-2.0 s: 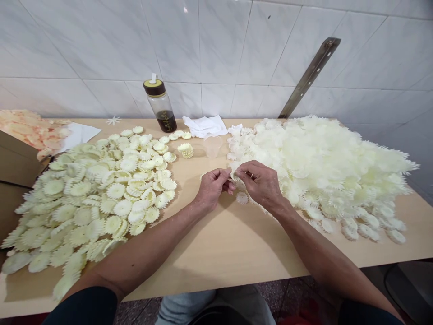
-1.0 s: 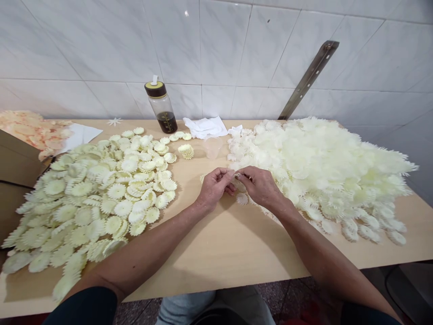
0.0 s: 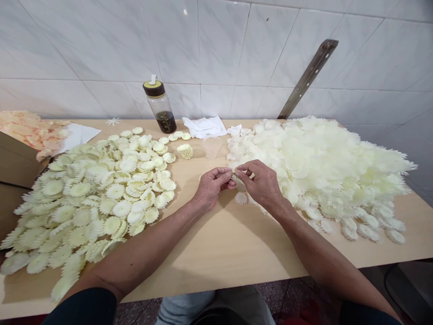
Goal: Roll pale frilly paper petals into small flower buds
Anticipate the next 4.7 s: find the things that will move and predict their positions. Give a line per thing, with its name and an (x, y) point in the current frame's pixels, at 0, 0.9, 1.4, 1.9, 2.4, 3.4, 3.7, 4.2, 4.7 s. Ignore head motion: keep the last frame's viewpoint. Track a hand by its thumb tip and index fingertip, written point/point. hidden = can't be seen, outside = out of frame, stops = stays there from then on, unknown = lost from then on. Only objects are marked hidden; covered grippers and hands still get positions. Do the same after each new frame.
right hand: (237, 171)/(237, 172) (236, 173)/(235, 173) (240, 168)/(242, 173) (259, 155)/(257, 160) (255, 164)/(255, 160) (238, 173)/(238, 175) (241, 172)/(239, 176) (245, 165)/(247, 171) (258, 158)/(260, 163)

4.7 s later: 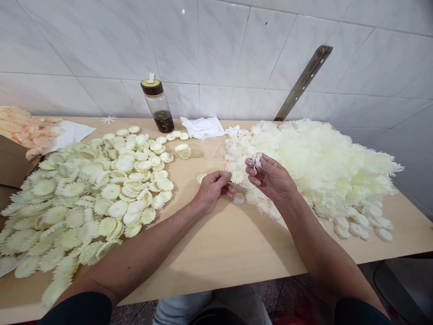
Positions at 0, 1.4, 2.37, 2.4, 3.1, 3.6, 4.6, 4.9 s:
right hand: (256, 158)/(257, 163) (240, 174)/(240, 173) (236, 173)/(235, 176) (236, 173)/(235, 176) (241, 169)/(240, 176) (264, 155)/(259, 160) (253, 158)/(248, 159) (239, 172)/(235, 169)

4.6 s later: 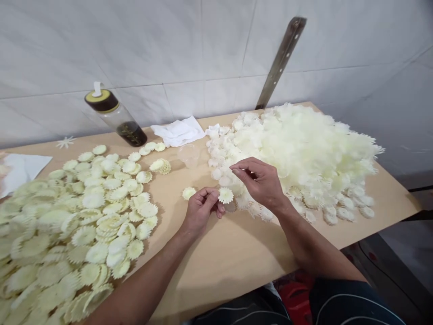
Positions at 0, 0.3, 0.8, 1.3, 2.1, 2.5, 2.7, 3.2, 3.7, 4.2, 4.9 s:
stack of pale yellow frilly petals: (226, 195) (217, 190) stops
thin white frilly petal: hidden hidden hidden hidden (248, 166) (247, 189) (246, 201) (245, 232) stops
left hand: (220, 191)/(221, 198) (213, 187)/(214, 192) (213, 186)/(214, 192) (217, 189)/(217, 190) (218, 189)/(215, 194) (216, 187)/(214, 189) (217, 188)/(216, 190) (219, 190)/(217, 189) (217, 188)/(219, 193) (215, 189)/(215, 197) (215, 187)/(214, 194)
right hand: (236, 170)/(231, 170) (224, 186)/(219, 183) (219, 186)/(215, 187) (223, 186)/(218, 188) (249, 163)/(245, 167) (244, 169)/(236, 166) (229, 184)/(222, 180) (223, 185)/(218, 186) (221, 186)/(220, 186) (219, 186)/(225, 196) (220, 186)/(221, 182)

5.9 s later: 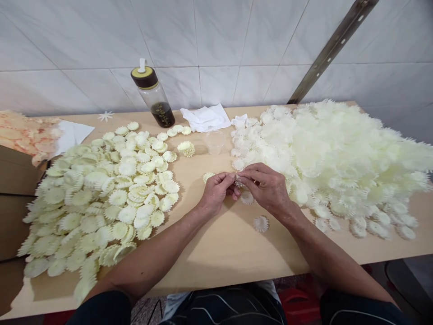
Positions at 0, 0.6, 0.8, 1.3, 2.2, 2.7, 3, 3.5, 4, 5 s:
right hand: (242, 176)/(237, 176) (245, 173)/(241, 175) (245, 171)/(244, 166) (243, 175)/(246, 182) (246, 172)/(239, 173) (261, 163)/(259, 164) (253, 170)/(252, 165) (259, 166)/(261, 166) (243, 177)/(246, 180) (246, 175)/(239, 181)

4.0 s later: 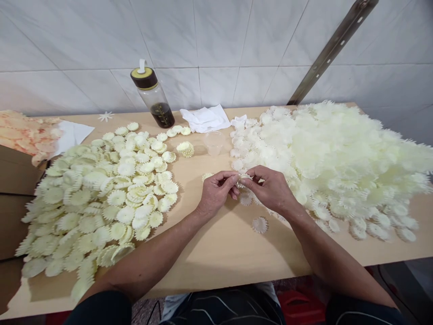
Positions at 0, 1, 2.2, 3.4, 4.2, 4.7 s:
stack of pale yellow frilly petals: (242, 181) (240, 179) (239, 172) (240, 181) stops
right hand: (242, 178)/(245, 180) (244, 176)/(238, 181) (267, 163)/(272, 166) (240, 180)/(245, 182) (244, 176)/(243, 185) (242, 178)/(232, 174)

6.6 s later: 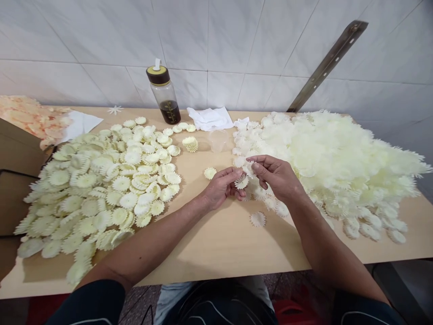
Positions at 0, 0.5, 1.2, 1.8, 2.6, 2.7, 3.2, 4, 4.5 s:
stack of pale yellow frilly petals: (242, 181) (239, 181) (239, 186) (239, 184) (234, 183) (233, 183) (233, 183) (230, 180) (234, 189)
thin white frilly petal: (249, 168) (246, 171) (245, 172) (247, 171) (243, 170) (243, 171) (243, 173) (264, 158) hidden
left hand: (245, 170)/(244, 177) (248, 177)/(241, 176) (250, 177)/(242, 179) (249, 175)/(243, 178) (244, 169)/(242, 176) (245, 170)/(242, 178) (245, 171)/(241, 176) (241, 167)/(238, 172) (248, 179)/(248, 174)
right hand: (252, 165)/(247, 161) (248, 168)/(252, 173) (245, 174)/(246, 173) (252, 167)/(253, 177) (246, 170)/(239, 173) (246, 170)/(239, 172) (245, 169)/(248, 168) (260, 158)/(261, 160) (272, 160)/(270, 155)

